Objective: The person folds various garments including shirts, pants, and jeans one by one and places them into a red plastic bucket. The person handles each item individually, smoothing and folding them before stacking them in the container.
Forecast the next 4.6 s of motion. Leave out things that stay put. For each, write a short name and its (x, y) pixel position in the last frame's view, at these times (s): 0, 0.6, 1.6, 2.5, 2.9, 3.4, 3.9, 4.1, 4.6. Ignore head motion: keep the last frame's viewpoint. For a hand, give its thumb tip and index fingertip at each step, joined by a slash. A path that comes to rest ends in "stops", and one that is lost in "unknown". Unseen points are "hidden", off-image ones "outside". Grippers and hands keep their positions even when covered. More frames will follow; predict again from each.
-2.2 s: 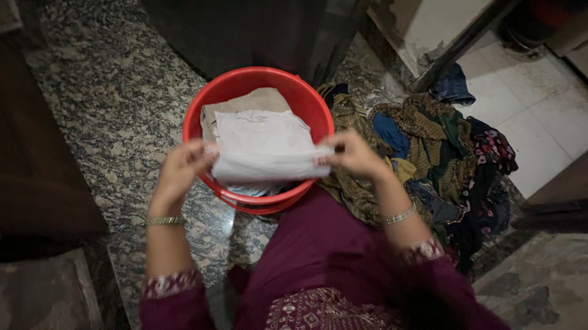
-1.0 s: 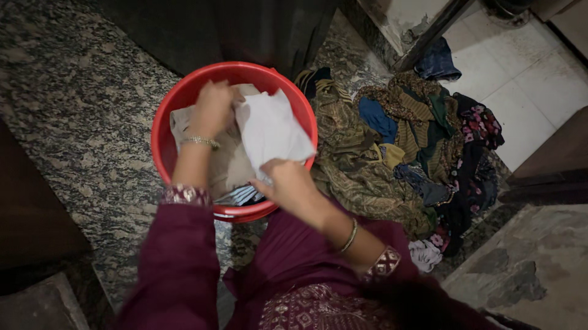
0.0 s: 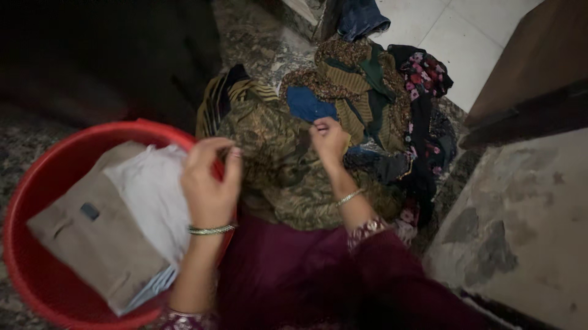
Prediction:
teal blue shirt: (308, 104) (311, 114) (351, 163) (327, 276) (287, 249) (324, 210) (316, 246) (311, 243) (380, 168)
left hand: (233, 156)/(227, 148) (295, 131)/(300, 132) (402, 153)/(409, 124) (194, 205)/(161, 164) (224, 225)/(146, 195) (255, 164)/(263, 152) (316, 176)/(312, 173) (309, 196)/(319, 181) (253, 214)/(252, 209)
right hand: (310, 128)/(314, 122) (322, 110)/(325, 111) (404, 162)/(402, 120) outside/(585, 188) (443, 225)/(417, 196) (403, 137)/(386, 127) (349, 215)/(328, 177) (370, 219)/(426, 138) unknown

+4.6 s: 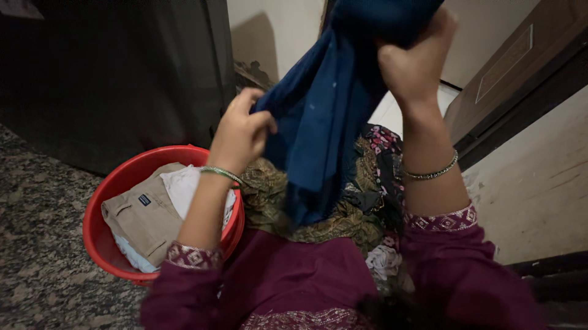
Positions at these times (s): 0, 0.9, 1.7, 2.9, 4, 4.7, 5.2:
teal blue shirt: (326, 105) (391, 119) (357, 93) (332, 222) (328, 204) (334, 233) (326, 229)
left hand: (273, 127)/(274, 120) (345, 147)/(333, 132) (286, 52)/(271, 62) (333, 229)/(330, 230) (305, 228)/(308, 211) (303, 221)/(306, 221) (305, 231)/(290, 214)
right hand: (384, 35)/(394, 19) (480, 21)/(466, 9) (490, 17)/(483, 2) (387, 278)/(382, 251) (360, 237)/(358, 224) (374, 240)/(365, 233) (350, 232)/(365, 223)

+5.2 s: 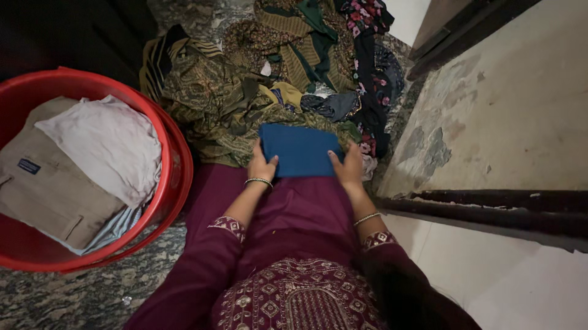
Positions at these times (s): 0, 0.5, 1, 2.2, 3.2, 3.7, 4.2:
teal blue shirt: (300, 150) (290, 145) (228, 145) (73, 140) (75, 146) stops
dark navy dotted garment: (331, 105) (331, 105) (331, 105) (331, 105) (333, 103) (320, 98) (345, 29)
left hand: (276, 158)/(256, 140) (265, 143)/(260, 145) (135, 173)/(143, 166) (97, 156)/(49, 142) (264, 100)/(258, 94) (278, 102)/(272, 99) (342, 102)/(330, 85)
right hand: (327, 152)/(344, 138) (299, 165)/(296, 148) (228, 127)/(223, 125) (110, 218)/(109, 151) (332, 118)/(335, 112) (345, 85)/(338, 84) outside

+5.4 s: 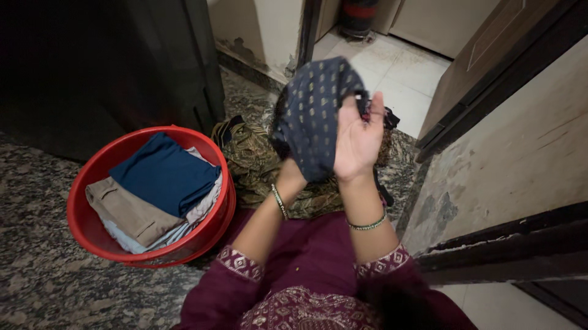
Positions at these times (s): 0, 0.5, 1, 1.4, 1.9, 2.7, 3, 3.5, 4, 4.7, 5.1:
dark navy dotted garment: (314, 115) (306, 163) (285, 162) (266, 174) (288, 189) (211, 194) (225, 195) (298, 198) (286, 181) (264, 192) (251, 201)
left hand: (318, 153)/(322, 146) (281, 138)/(284, 144) (247, 140)/(241, 145) (223, 137)/(216, 127) (281, 168)/(276, 161) (144, 162)/(143, 159) (166, 153)/(158, 148) (290, 154)/(297, 164) (269, 143)/(280, 147) (244, 158)/(234, 169) (239, 162)/(222, 171)
right hand: (375, 96)/(343, 79) (330, 139)/(329, 135) (315, 152)/(324, 137) (315, 160)/(313, 150) (287, 164)/(294, 155) (316, 180)/(315, 173) (323, 154)/(323, 154) (323, 149)/(322, 148) (309, 180)/(309, 164) (316, 178)/(312, 173) (299, 170)/(295, 164)

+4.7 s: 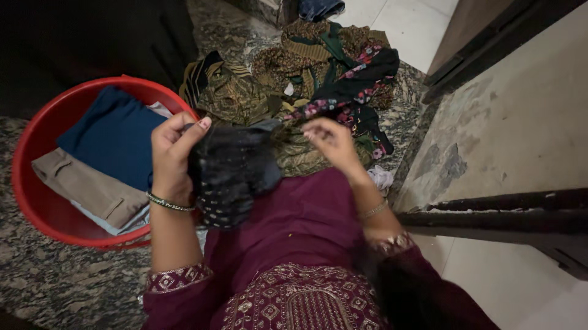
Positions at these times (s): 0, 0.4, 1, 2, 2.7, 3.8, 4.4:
dark navy dotted garment: (231, 172) (226, 180) (250, 172) (275, 164) (280, 150) (286, 134) (199, 116)
left hand: (205, 124)/(193, 140) (202, 128)/(181, 142) (286, 132)/(279, 128) (249, 122)/(243, 107) (212, 119)/(201, 112) (240, 92)/(259, 77) outside
right hand: (304, 137)/(298, 130) (285, 123)/(280, 117) (295, 134)/(292, 132) (295, 121)/(297, 107) (322, 104)/(324, 88) (263, 77)/(282, 12) (245, 75)/(233, 53)

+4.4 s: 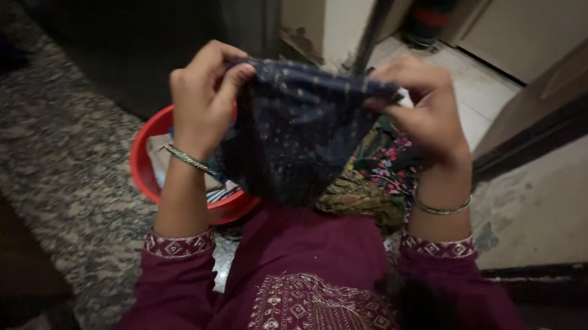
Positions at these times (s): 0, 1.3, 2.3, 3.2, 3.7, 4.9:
dark navy dotted garment: (294, 128) (208, 160) (207, 160) (196, 150) stops
black floral garment: (390, 167) (390, 167) (390, 167) (390, 167) (389, 166) (389, 145)
left hand: (250, 62)/(244, 61) (163, 174)/(166, 173) (204, 151)/(193, 136) (275, 121)/(271, 119) (358, 153)/(359, 148) (333, 140)/(335, 118)
right hand: (373, 101)/(372, 87) (253, 141)/(247, 140) (208, 155)/(207, 137) (348, 159)/(352, 152) (367, 193)/(385, 185) (484, 160)/(481, 144)

